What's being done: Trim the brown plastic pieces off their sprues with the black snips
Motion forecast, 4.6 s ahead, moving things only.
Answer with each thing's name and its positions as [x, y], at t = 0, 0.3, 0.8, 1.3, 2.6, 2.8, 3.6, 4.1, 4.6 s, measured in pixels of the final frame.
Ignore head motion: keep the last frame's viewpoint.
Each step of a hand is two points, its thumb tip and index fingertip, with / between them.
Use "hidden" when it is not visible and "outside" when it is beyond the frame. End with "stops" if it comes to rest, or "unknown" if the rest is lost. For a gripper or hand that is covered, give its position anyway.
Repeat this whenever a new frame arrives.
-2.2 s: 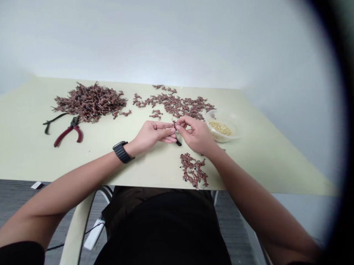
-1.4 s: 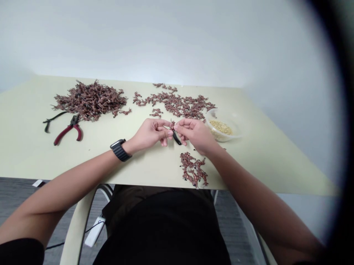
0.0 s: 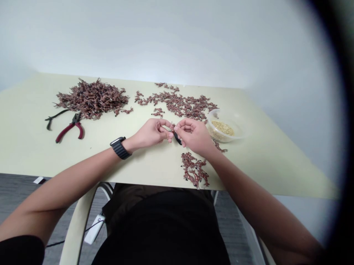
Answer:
black-handled snips: [178, 137] [178, 137] [178, 137] [178, 137] [178, 137] [178, 137] [178, 137] [178, 137] [180, 119]
brown plastic piece: [173, 128] [174, 128] [168, 138] [175, 129] [176, 128] [175, 126] [175, 127] [166, 120] [165, 120]
left hand: [176, 135]/[174, 132] [176, 135]/[175, 131] [169, 143]/[170, 142] [174, 135]/[173, 129] [171, 133]/[175, 128] [170, 131]/[174, 126] [176, 134]/[174, 130] [167, 125]/[169, 119] [169, 122]/[166, 126]
right hand: [175, 128]/[178, 131] [176, 129]/[178, 132] [180, 138]/[170, 138] [176, 128]/[180, 132] [180, 129]/[182, 133] [179, 127]/[183, 131] [180, 133]/[184, 140] [178, 128]/[185, 134] [195, 112]/[195, 124]

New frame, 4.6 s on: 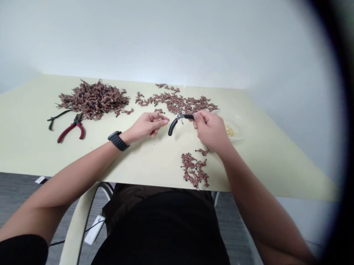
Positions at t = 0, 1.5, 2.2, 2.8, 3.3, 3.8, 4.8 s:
black-handled snips: [180, 120] [180, 127] [181, 126] [185, 123] [184, 124] stops
brown plastic piece: [165, 121] [165, 122] [167, 120] [168, 115] stops
left hand: [169, 123]/[166, 127] [169, 125]/[160, 127] [171, 123]/[177, 116] [167, 116]/[172, 119] [167, 117]/[175, 117] [168, 125]/[178, 114] [169, 120]/[177, 118]
right hand: [195, 113]/[195, 124] [178, 131]/[178, 125] [178, 128]/[185, 135] [182, 126]/[184, 126] [182, 129]/[185, 129] [184, 121]/[183, 136] [180, 131]/[185, 133]

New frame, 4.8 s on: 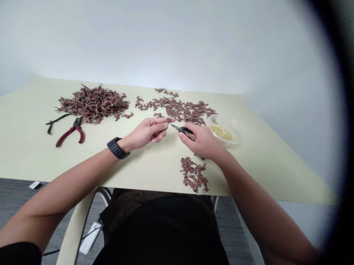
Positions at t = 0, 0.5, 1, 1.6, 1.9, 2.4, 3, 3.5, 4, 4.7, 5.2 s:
left hand: [169, 124]/[176, 123] [169, 121]/[176, 118] [169, 122]/[175, 124] [169, 121]/[176, 124] [171, 124]/[178, 121] [168, 120]/[175, 120] [169, 121]/[177, 119] [164, 133]/[163, 128] [168, 133]/[168, 133] [169, 127]/[171, 117] [169, 120]/[172, 126]
right hand: [180, 135]/[185, 137] [182, 130]/[184, 132] [181, 134]/[182, 132] [181, 134]/[183, 132] [180, 132]/[187, 138] [181, 131]/[184, 131] [178, 133]/[182, 135] [179, 133]/[181, 130] [179, 135]/[179, 127] [179, 127]/[177, 140] [180, 133]/[181, 128]

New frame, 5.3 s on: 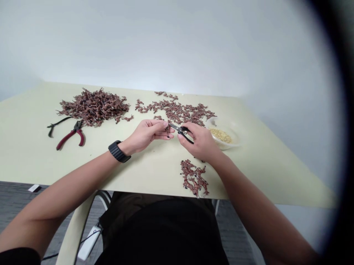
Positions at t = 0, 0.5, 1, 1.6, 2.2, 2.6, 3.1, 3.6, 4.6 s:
brown plastic piece: [168, 129] [168, 121] [168, 126] [170, 127] [166, 122] [113, 97] hidden hidden hidden
left hand: [168, 123]/[172, 129] [168, 131]/[170, 121] [169, 123]/[173, 124] [169, 124]/[173, 125] [167, 128]/[169, 119] [123, 102]/[125, 100] unknown
right hand: [180, 136]/[180, 131] [178, 130]/[179, 143] [180, 134]/[182, 132] [179, 136]/[181, 135] [179, 132]/[180, 141] [181, 141]/[184, 136] [179, 141]/[180, 131] [187, 128]/[184, 123] [162, 131]/[162, 130]

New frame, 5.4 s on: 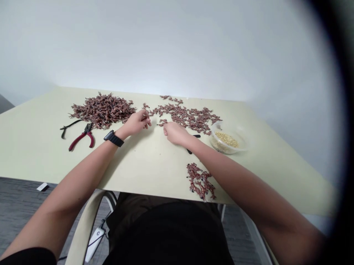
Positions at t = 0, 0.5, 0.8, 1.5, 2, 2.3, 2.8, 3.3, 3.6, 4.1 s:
brown plastic piece: [146, 118] [146, 119] [148, 119] [151, 120] [151, 120] [156, 124] [161, 128] [160, 121] [159, 136] [164, 143]
left hand: [150, 121]/[149, 120] [149, 123]/[149, 122] [152, 123]/[151, 122] [152, 123]/[154, 122] [152, 123]/[155, 123] [163, 128]/[163, 127] [172, 132]/[172, 132] [166, 125]/[164, 126] [165, 144]/[166, 144] [169, 151]/[170, 153]
right hand: [170, 134]/[166, 135] [169, 133]/[167, 134] [171, 135]/[167, 134] [170, 131]/[168, 131] [170, 133]/[166, 132] [169, 132]/[166, 132] [172, 136]/[176, 137] [178, 127]/[179, 129] [177, 131]/[177, 132] [176, 132]/[176, 133]

